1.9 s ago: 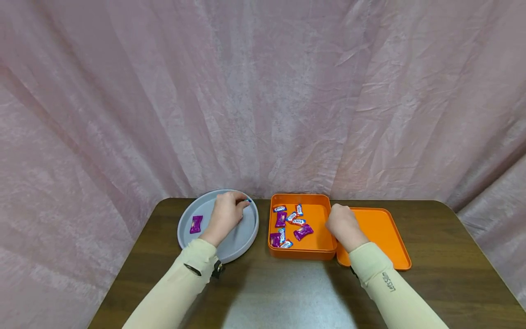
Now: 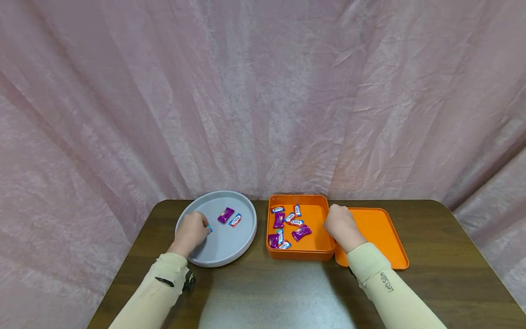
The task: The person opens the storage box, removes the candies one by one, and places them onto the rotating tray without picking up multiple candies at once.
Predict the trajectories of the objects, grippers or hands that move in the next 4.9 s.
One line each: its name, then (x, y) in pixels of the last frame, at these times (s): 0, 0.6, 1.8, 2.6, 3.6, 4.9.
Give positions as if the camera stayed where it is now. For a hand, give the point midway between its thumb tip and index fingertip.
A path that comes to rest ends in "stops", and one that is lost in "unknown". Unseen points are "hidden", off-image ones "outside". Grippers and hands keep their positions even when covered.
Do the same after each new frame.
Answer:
left hand: (207, 228) (218, 214) (303, 240) (305, 244) (301, 240) unknown

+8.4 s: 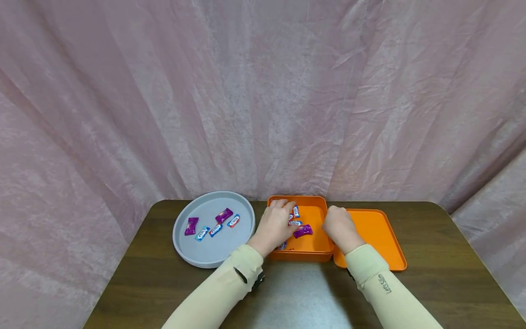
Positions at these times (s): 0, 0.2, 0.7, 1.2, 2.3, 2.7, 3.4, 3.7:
purple wrapped candy: (303, 231) (303, 231) (303, 231) (305, 234) (305, 228) (298, 227) (282, 215) hidden
left hand: (294, 214) (302, 220) (310, 234) (302, 237) (305, 230) (298, 226) (281, 214) unknown

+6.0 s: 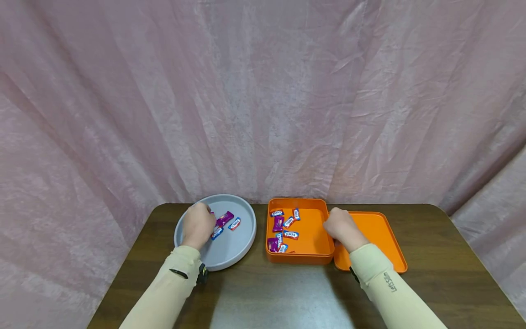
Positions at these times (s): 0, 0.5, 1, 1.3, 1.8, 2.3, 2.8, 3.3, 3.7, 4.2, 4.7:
purple wrapped candy: (273, 244) (273, 244) hidden hidden hidden hidden hidden hidden hidden (290, 231) (267, 205)
left hand: (210, 215) (250, 205) (281, 227) (287, 234) (287, 240) (286, 238) (286, 238) (285, 237) (285, 237) (289, 234) (269, 205)

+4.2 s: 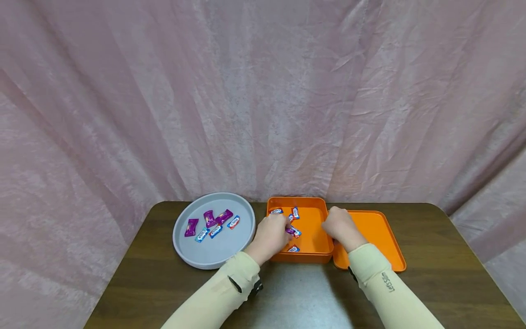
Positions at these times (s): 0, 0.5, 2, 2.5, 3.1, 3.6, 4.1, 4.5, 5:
purple wrapped candy: (289, 229) (266, 204) (209, 248) stops
left hand: (288, 233) (268, 204) (212, 241) (209, 235) (263, 212) (296, 231) (295, 243) stops

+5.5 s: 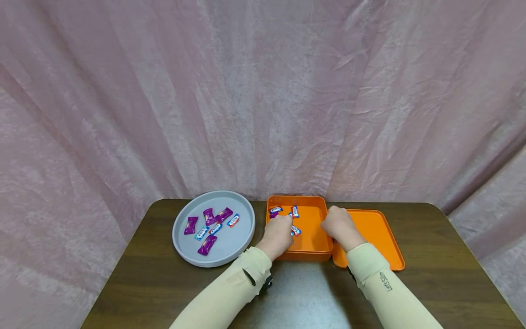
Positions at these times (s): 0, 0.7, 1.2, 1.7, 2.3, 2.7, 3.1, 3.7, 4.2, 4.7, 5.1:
blue, white and red wrapped candy: hidden hidden hidden (257, 200) (230, 206) (226, 219) (229, 228) hidden hidden (222, 233) (222, 233)
left hand: (288, 232) (281, 229) (280, 219) (258, 199) (230, 207) (223, 220) (224, 228) (221, 228) (226, 217) (271, 206) (297, 231)

